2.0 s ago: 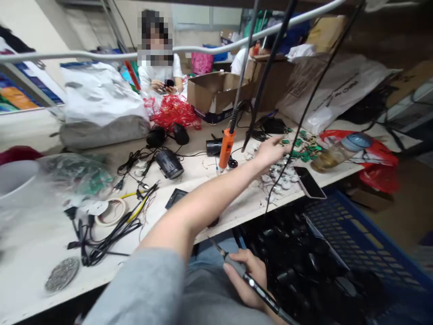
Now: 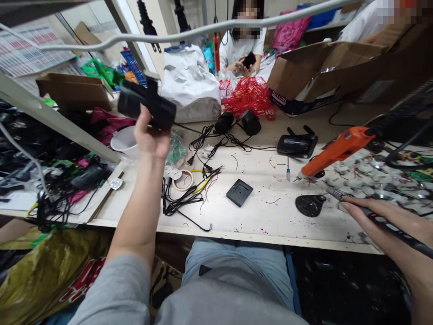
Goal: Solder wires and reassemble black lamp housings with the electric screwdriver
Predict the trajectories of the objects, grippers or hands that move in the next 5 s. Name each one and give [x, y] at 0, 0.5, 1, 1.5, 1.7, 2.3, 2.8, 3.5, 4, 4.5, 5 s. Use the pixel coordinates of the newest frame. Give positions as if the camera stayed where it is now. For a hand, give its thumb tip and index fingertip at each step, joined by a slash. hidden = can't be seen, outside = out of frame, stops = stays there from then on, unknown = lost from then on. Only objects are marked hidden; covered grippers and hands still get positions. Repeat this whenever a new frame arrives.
orange electric screwdriver: [337, 151] [337, 151] [337, 151] [337, 151] [337, 151] [337, 151] [337, 151] [337, 151] [337, 151] [337, 151] [318, 151]
soldering iron: [382, 222] [370, 218] [358, 216] stops
black lamp housing body: [147, 106] [151, 120] [152, 124] [149, 119] [155, 124] [198, 130] [184, 141] [210, 206] [214, 203] [230, 198] [231, 199]
black lamp housing cover: [147, 106] [151, 120] [152, 124] [149, 119] [155, 124] [199, 130] [184, 141] [210, 203] [214, 201] [230, 196] [231, 197]
black lamp power cord: [206, 137] [206, 137] [206, 137] [198, 130] [201, 129] [226, 139] [223, 136] [234, 233] [252, 257] stops
left hand: [143, 101]/[152, 101] [145, 112]/[149, 111] [143, 118]/[157, 119] [134, 117]/[156, 117] [145, 121]/[158, 120] [188, 125]/[201, 128] [181, 139]/[183, 138] [218, 213]/[206, 196] [224, 219]/[204, 192] [237, 208]/[226, 183] [239, 209]/[229, 184]
right hand: [349, 210]/[345, 203] [342, 203]/[367, 200] [238, 176]/[239, 172] [203, 128]/[198, 129] [211, 131]/[203, 133] [226, 126]/[218, 127] [241, 133]/[228, 134] [234, 193]/[220, 204] [225, 196]/[221, 183] [284, 192]/[289, 181] [283, 164]/[294, 143]

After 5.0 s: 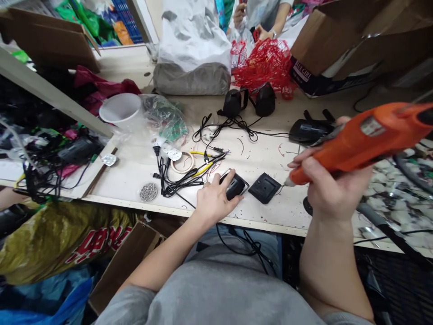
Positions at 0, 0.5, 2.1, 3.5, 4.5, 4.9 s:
orange electric screwdriver: [362, 142] [306, 183] [283, 161] [242, 165] [263, 200] [249, 198]
black lamp housing body: [233, 186] [236, 186] [235, 185] [221, 190] [226, 190] [226, 189]
black lamp housing cover: [234, 184] [236, 184] [235, 183] [220, 188] [225, 186] [225, 186]
left hand: [240, 197]/[232, 170] [237, 199]/[233, 172] [242, 194]/[228, 184] [221, 208]/[213, 179] [220, 207]/[216, 184] [222, 208]/[216, 185]
right hand: [311, 155]/[329, 128] [328, 204]/[258, 155] [286, 174]/[256, 156] [273, 179]/[210, 158] [253, 201]/[226, 184] [224, 196]/[213, 189]

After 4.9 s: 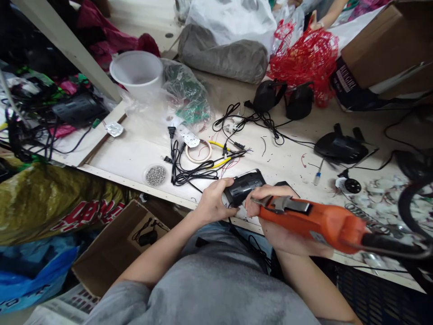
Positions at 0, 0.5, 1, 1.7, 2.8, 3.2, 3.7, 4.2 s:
orange electric screwdriver: [311, 219] [372, 209] [421, 201] stops
black lamp housing body: [244, 190] [248, 190] [247, 189] [244, 189] [243, 187] [246, 183] stops
black lamp housing cover: [244, 187] [248, 187] [248, 187] [246, 184] [276, 152] [282, 153] stops
black lamp power cord: [254, 246] [254, 246] [254, 246] [254, 246] [254, 246] [259, 235] [268, 229] [271, 210]
white LED and motor module: hidden hidden hidden hidden [241, 187] [246, 181] [247, 179] [249, 179]
left hand: [235, 208]/[233, 183] [244, 203]/[234, 182] [240, 206]/[233, 184] [231, 204]/[231, 179] [241, 203]/[232, 180] [250, 199]/[237, 178] [253, 194]/[239, 176] [254, 197]/[242, 177]

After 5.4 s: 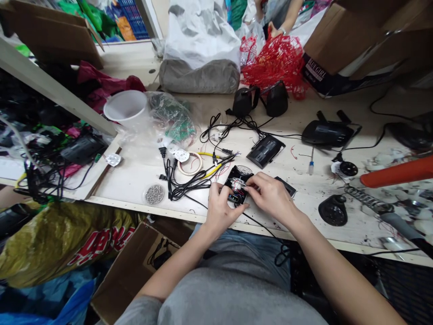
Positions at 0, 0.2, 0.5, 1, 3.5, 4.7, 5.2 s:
orange electric screwdriver: [399, 174] [399, 174] [399, 174] [399, 174] outside outside outside
black lamp housing body: [237, 185] [238, 185] [239, 184] [240, 185] [230, 176] stops
white LED and motor module: [238, 184] [238, 184] [239, 183] [241, 182] [273, 193] [276, 196] [276, 197]
small green circuit board: [234, 198] [234, 197] [235, 197] [236, 193] [246, 191] stops
left hand: [245, 203]/[232, 196] [243, 203]/[232, 195] [244, 202]/[232, 193] [252, 198]/[231, 174] [331, 237]/[328, 228] [288, 208]/[289, 182] [292, 211]/[289, 187]
right hand: [247, 184]/[247, 187] [248, 185]/[247, 188] [248, 185]/[247, 188] [253, 181]/[252, 185] [377, 164]/[420, 153] unknown

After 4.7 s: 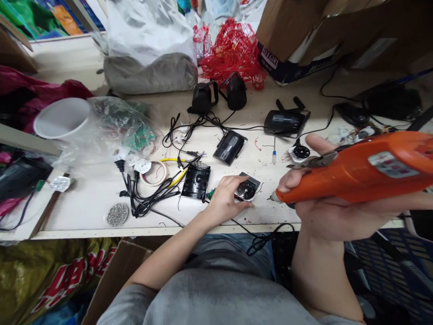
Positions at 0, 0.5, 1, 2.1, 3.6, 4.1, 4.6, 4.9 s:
orange electric screwdriver: [359, 172] [362, 194] hidden hidden hidden hidden [355, 210] [348, 200]
round black lens cap: [247, 190] [246, 190] [247, 191] [249, 193] [162, 189] [161, 190] hidden hidden
left hand: [252, 204]/[251, 179] [257, 207]/[250, 184] [253, 203]/[249, 180] [255, 201]/[248, 184] [169, 192]/[159, 181] [168, 195]/[158, 183] [210, 203]/[207, 181] [256, 207]/[250, 190]

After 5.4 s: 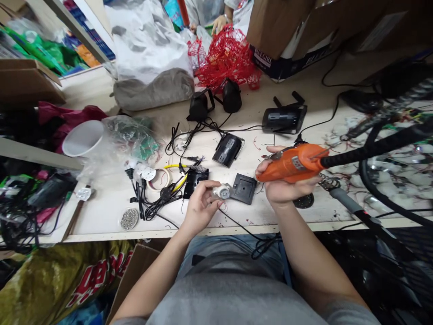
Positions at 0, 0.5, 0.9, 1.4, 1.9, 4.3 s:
orange electric screwdriver: [292, 164] [280, 182] [302, 194] [297, 199] [314, 195] hidden
white LED and motor module: [223, 191] [219, 197] [231, 207] [235, 200] [237, 207] [238, 205]
small green circuit board: [218, 207] [223, 219] [228, 229] [249, 234] [246, 241] [243, 242]
left hand: [226, 199]/[219, 187] [216, 203]/[211, 187] [236, 214]/[226, 201] [231, 205]/[232, 193] [238, 211]/[245, 202] [233, 191]/[245, 181]
right hand: [320, 171]/[271, 152] [312, 199]/[261, 168] [340, 215]/[275, 175] [335, 218]/[271, 181] [353, 217]/[280, 176] unknown

